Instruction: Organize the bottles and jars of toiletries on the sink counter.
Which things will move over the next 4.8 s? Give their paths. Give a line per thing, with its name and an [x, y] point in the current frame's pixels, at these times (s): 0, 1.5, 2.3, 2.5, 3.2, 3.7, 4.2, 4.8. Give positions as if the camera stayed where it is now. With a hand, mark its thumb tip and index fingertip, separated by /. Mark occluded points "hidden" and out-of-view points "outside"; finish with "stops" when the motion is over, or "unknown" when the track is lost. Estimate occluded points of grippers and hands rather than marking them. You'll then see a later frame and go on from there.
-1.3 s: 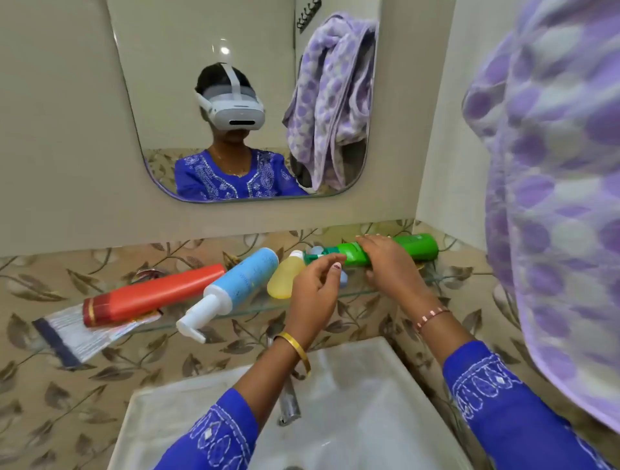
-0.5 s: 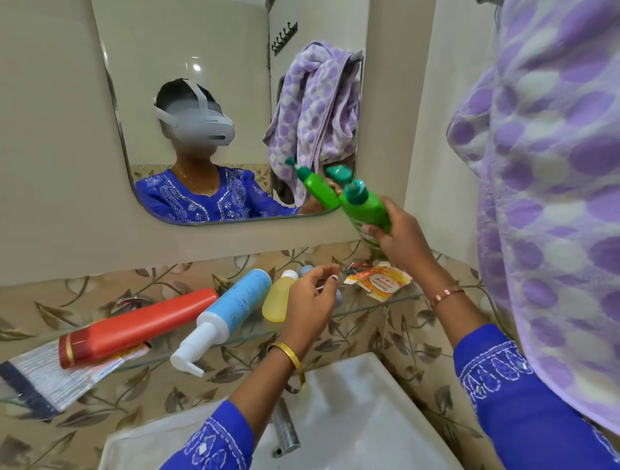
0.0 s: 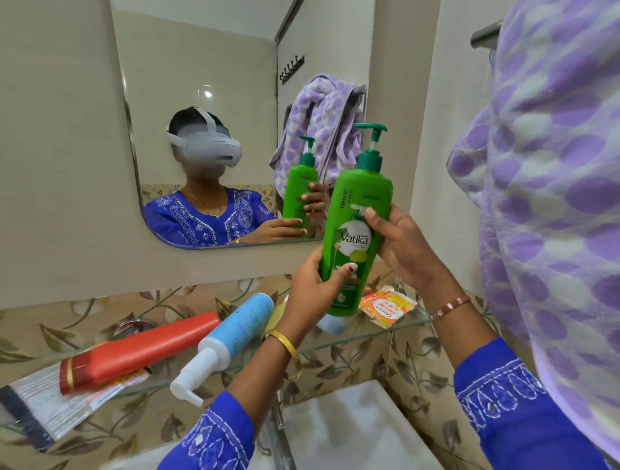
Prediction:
green Vatika pump bottle: [355, 233] [355, 255] stops
orange and white sachet: [387, 305] [390, 301] [401, 306] [419, 306] [401, 308] stops
small pale blue squeeze bottle: [329, 321] [329, 321] [329, 321] [329, 321] [322, 311] [331, 298] [320, 292] [317, 294]
left hand: [351, 264]/[342, 248] [357, 285]/[344, 269] [345, 278]/[337, 262] [323, 281]/[319, 260] [298, 311]/[310, 294] [310, 318]/[314, 296] [311, 312]/[317, 288] [263, 312]/[276, 293]
right hand: [362, 213]/[351, 200] [381, 303]/[371, 298] [385, 298]/[384, 303] [371, 288]/[368, 288] [321, 317]/[323, 311] [328, 274]/[329, 267] [319, 291]/[324, 285] [269, 338]/[279, 314]

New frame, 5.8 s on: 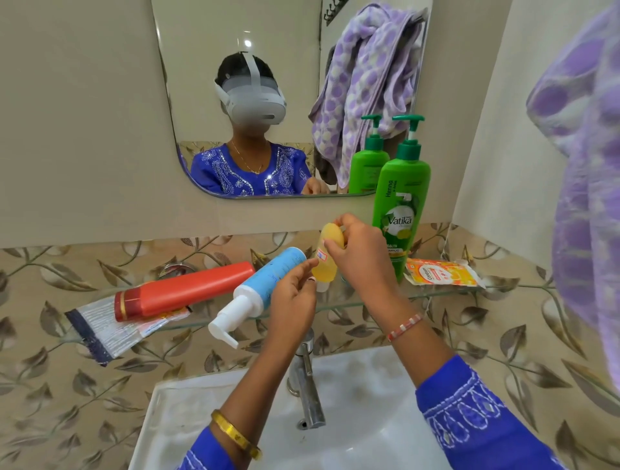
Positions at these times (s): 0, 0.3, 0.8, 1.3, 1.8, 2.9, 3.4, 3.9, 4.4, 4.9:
blue bottle with white pump: [263, 288] [263, 288] [263, 288] [266, 284] [259, 289] [271, 249] [276, 245] [277, 240] [280, 237] [266, 232]
red shampoo bottle: [183, 291] [183, 291] [183, 291] [183, 291] [183, 291] [183, 291] [183, 291] [183, 291] [183, 291] [203, 285]
left hand: [309, 279]/[318, 256] [310, 278]/[312, 252] [315, 276]/[314, 250] [237, 258]/[252, 233] [191, 281]/[205, 260] [268, 284]/[259, 248] [267, 284]/[265, 258] [264, 288]/[262, 250] [266, 289]/[265, 254] [179, 284]/[191, 260]
right hand: [325, 234]/[334, 223] [318, 249]/[325, 243] [324, 259]/[335, 237] [292, 285]/[279, 255] [267, 299]/[249, 272] [276, 281]/[283, 249] [283, 284]/[293, 262] [286, 284]/[293, 267] [294, 281]/[297, 262] [229, 283]/[224, 267]

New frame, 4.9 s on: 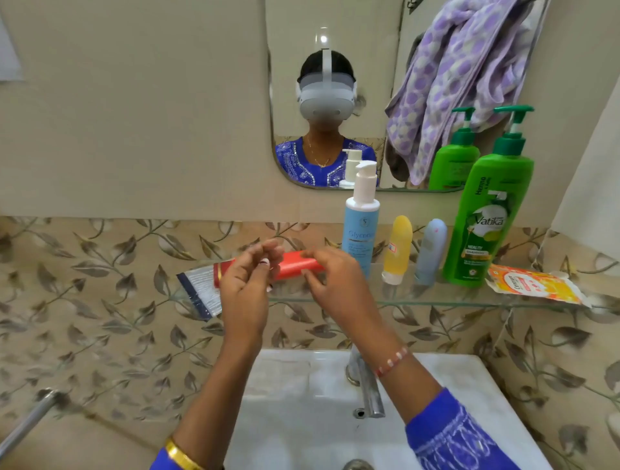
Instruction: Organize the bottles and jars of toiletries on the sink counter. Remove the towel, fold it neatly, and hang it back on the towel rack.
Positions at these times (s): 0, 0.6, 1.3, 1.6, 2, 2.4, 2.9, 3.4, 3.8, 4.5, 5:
red shampoo bottle: [281, 266] [262, 266] [285, 194] [287, 199] [292, 223] [299, 226] [298, 220] [298, 220] [290, 221] [264, 234] [264, 234]
left hand: [264, 262]/[277, 241] [200, 276]/[213, 256] [265, 247]/[269, 236] [292, 260]/[291, 243] [295, 254]/[292, 235] [303, 258]/[298, 237] [298, 254]/[296, 235] [298, 259]/[288, 230] [290, 265]/[278, 225] [430, 218]/[451, 175] unknown
right hand: [305, 268]/[301, 252] [272, 275]/[254, 259] [283, 208]/[289, 182] [287, 211]/[294, 186] [288, 237]/[293, 213] [308, 244]/[307, 221] [307, 268]/[311, 238] [306, 271]/[310, 243] [314, 267]/[322, 240] [508, 191]/[526, 154] unknown

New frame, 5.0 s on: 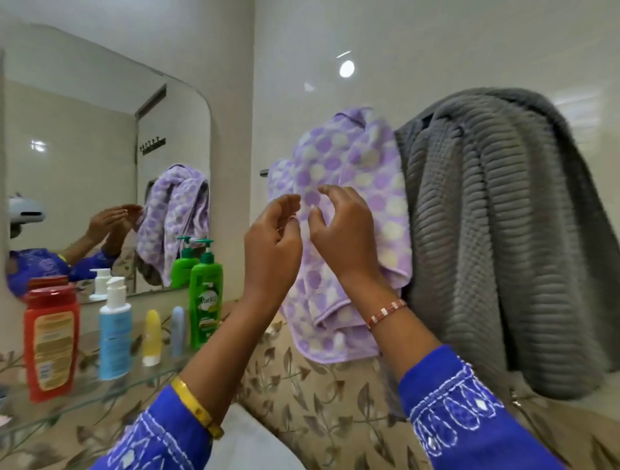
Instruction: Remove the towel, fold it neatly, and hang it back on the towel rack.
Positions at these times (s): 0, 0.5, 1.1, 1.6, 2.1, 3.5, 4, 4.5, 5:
purple polka-dot towel: [339, 233] [337, 243] [332, 247] [337, 273] [323, 276] outside outside outside outside
left hand: [288, 219]/[300, 195] [297, 193]/[310, 171] [279, 195]/[287, 189] [321, 169]/[324, 182] [311, 247]/[314, 232] unknown
right hand: [316, 207]/[320, 188] [328, 176]/[353, 142] [339, 176]/[349, 149] [310, 245]/[310, 232] [283, 189]/[333, 163] outside/[396, 406] outside outside outside

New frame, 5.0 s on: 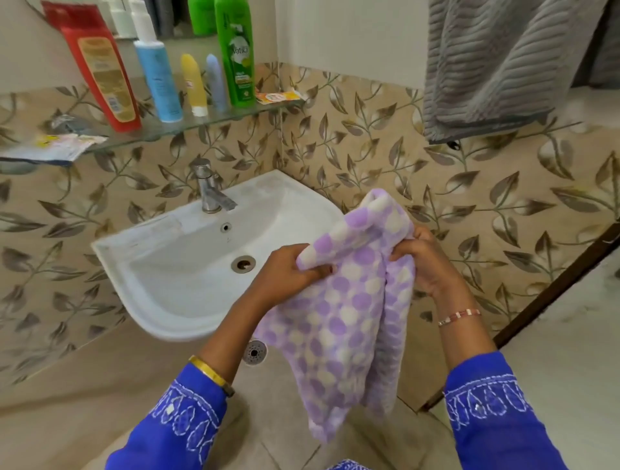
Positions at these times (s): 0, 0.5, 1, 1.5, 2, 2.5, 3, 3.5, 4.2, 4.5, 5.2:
purple polka-dot towel: [344, 305] [327, 338] [340, 315] [343, 332] [366, 321] [373, 317] [349, 336] [363, 345] [356, 342] [351, 354] [358, 359]
left hand: [335, 264]/[325, 259] [355, 283]/[339, 280] [323, 272]/[320, 288] [349, 248]/[359, 256] [360, 310]/[359, 246] [332, 269]/[346, 264] [332, 265]/[344, 274] [335, 279]/[345, 269] [316, 284]/[332, 277] [327, 286]/[333, 289] [334, 279]/[334, 267]
right hand: [386, 257]/[375, 238] [387, 251]/[382, 248] [377, 242]/[383, 234] [349, 272]/[350, 268] [373, 256]/[363, 259] [385, 259]/[376, 253] [352, 274]/[356, 249] [361, 269]/[357, 269] [371, 264]/[375, 268] [366, 273]/[368, 276] [364, 274]/[375, 292]

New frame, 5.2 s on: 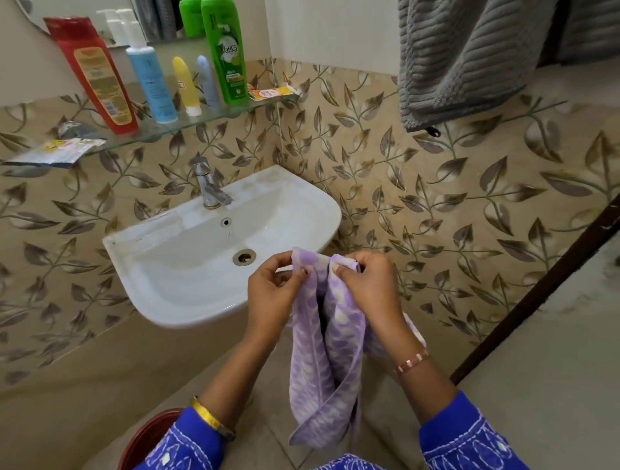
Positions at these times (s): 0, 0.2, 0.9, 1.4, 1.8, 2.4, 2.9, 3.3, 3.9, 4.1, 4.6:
purple polka-dot towel: [327, 344] [324, 345] [339, 349] [340, 342] [306, 287] [320, 275] [343, 267] [328, 263] [292, 311] [303, 310] [336, 292]
left hand: [307, 267]/[304, 255] [321, 270]/[325, 258] [316, 259]/[321, 252] [313, 255]/[316, 246] [267, 192]/[263, 186] [217, 201]/[220, 194] [245, 161]/[261, 172] [224, 148]/[245, 157] [309, 190]/[310, 197] [301, 190]/[302, 197] [279, 174]/[286, 187]
right hand: [338, 263]/[349, 280] [331, 262]/[338, 256] [320, 255]/[325, 253] [329, 247]/[329, 250] [299, 323]/[329, 301] [392, 197]/[398, 206] [401, 148]/[411, 154] [408, 144]/[424, 163] [301, 221]/[321, 212] [306, 218]/[314, 209] [371, 226]/[363, 214]

